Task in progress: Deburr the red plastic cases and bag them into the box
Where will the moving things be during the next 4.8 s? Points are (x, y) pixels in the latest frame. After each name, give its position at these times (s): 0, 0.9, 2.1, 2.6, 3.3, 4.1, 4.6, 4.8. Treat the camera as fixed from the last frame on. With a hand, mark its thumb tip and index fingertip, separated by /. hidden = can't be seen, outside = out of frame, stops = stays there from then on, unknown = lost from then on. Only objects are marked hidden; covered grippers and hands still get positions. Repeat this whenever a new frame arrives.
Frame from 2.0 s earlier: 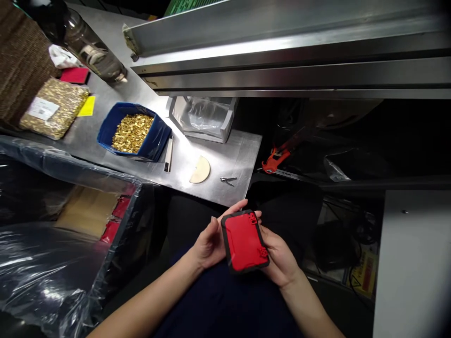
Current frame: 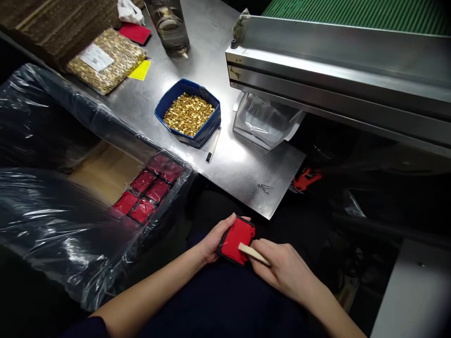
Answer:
red plastic case with black rim: (237, 240) (234, 240) (240, 243) (239, 243) (237, 240) (231, 222) (247, 237) (248, 238)
beige half-round scraper: (253, 253) (251, 252) (253, 253) (256, 249) (246, 241) (237, 163) stops
orange air blow gun: (307, 179) (307, 179) (307, 179) (307, 179) (307, 179) (300, 185) (300, 258) (301, 259)
left hand: (236, 213)/(249, 221) (231, 211)/(246, 221) (238, 212)/(250, 223) (236, 212)/(248, 226) (236, 211)/(248, 227) (225, 204)/(246, 214) (249, 224)/(249, 211) (255, 238)/(251, 214)
right hand: (254, 258)/(254, 263) (250, 253)/(255, 259) (254, 250)/(259, 256) (253, 247)/(259, 253) (249, 243)/(254, 247) (309, 186)/(298, 175) (314, 261)/(303, 251) (316, 269)/(309, 263)

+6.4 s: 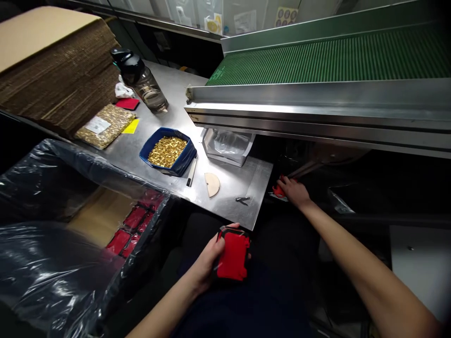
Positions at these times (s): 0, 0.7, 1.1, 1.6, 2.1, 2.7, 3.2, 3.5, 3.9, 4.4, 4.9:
red plastic case with black rim: (233, 254) (241, 232) (285, 220) (258, 214) (248, 227) (247, 211) (242, 210) stops
small metal clipper: (242, 200) (242, 200) (247, 198) (234, 185) stops
small clear plastic bag: hidden hidden hidden hidden hidden hidden hidden hidden (233, 152) (271, 243) (257, 238)
left hand: (225, 240)/(237, 227) (232, 219)/(250, 226) (248, 208)/(253, 203) (233, 194)/(236, 186) (233, 215)/(235, 213) (223, 206)/(227, 212) (229, 161)/(230, 161) (239, 142)/(234, 142) (233, 143)/(232, 150) (251, 236)/(251, 255) (242, 238)/(231, 241)
right hand: (286, 189)/(278, 184) (249, 249)/(241, 228) (294, 219)/(288, 215) (268, 212)/(266, 204) (256, 222)/(250, 213) (257, 225)/(239, 210) (271, 232)/(267, 220) (267, 245)/(259, 239) (275, 239)/(268, 234) (255, 250)/(262, 266) (277, 247)/(281, 261)

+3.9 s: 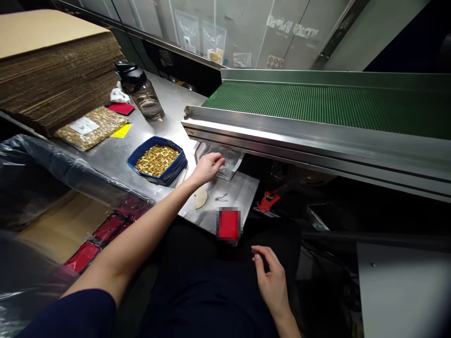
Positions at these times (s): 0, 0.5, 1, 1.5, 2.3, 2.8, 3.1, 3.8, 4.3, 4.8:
red plastic case with black rim: (228, 224) (228, 224) (228, 224) (228, 224) (229, 223) (229, 267) (240, 259) (234, 252) (228, 260) (227, 268)
small clear plastic bag: (224, 167) (254, 259) (242, 254) (232, 258) (211, 260) (223, 248) (228, 236) (231, 238) (230, 244) (228, 265)
left hand: (225, 160)/(224, 165) (236, 251)/(234, 271) (226, 254)/(215, 257) (219, 247)/(208, 260) (201, 256)/(184, 284) (215, 243)/(203, 264) (219, 248)/(215, 257) (227, 244)/(225, 252) (220, 245)/(218, 252) (213, 260)/(216, 247)
right hand: (259, 256)/(252, 250) (238, 267)/(245, 284) (260, 263)/(263, 279) (249, 270)/(247, 261) (234, 232)/(231, 232) (240, 289)/(240, 294) (244, 273)/(244, 278) (232, 254)/(233, 261) (242, 257)/(246, 266) (251, 269)/(253, 285)

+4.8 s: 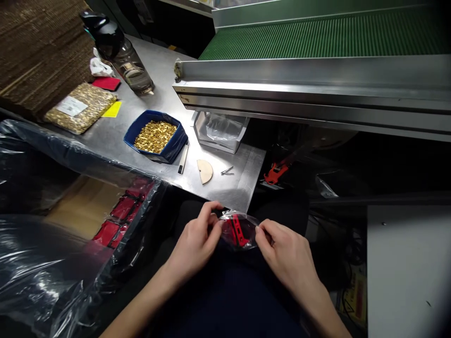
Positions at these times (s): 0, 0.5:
red plastic case with black rim: (236, 231) (224, 230)
small clear plastic bag: (237, 229) (228, 224)
left hand: (222, 225)/(224, 214) (234, 223)/(233, 219)
right hand: (260, 232)/(263, 245) (233, 251)/(229, 248)

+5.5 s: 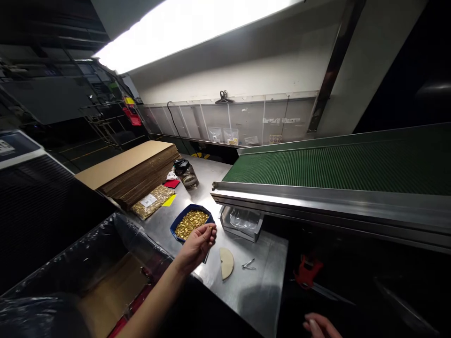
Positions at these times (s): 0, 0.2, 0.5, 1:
small brass insert: hidden hidden (277, 290) (283, 309)
left hand: (212, 228)/(215, 228) (241, 254)/(244, 256) (277, 285)/(278, 283) (284, 307)/(284, 295)

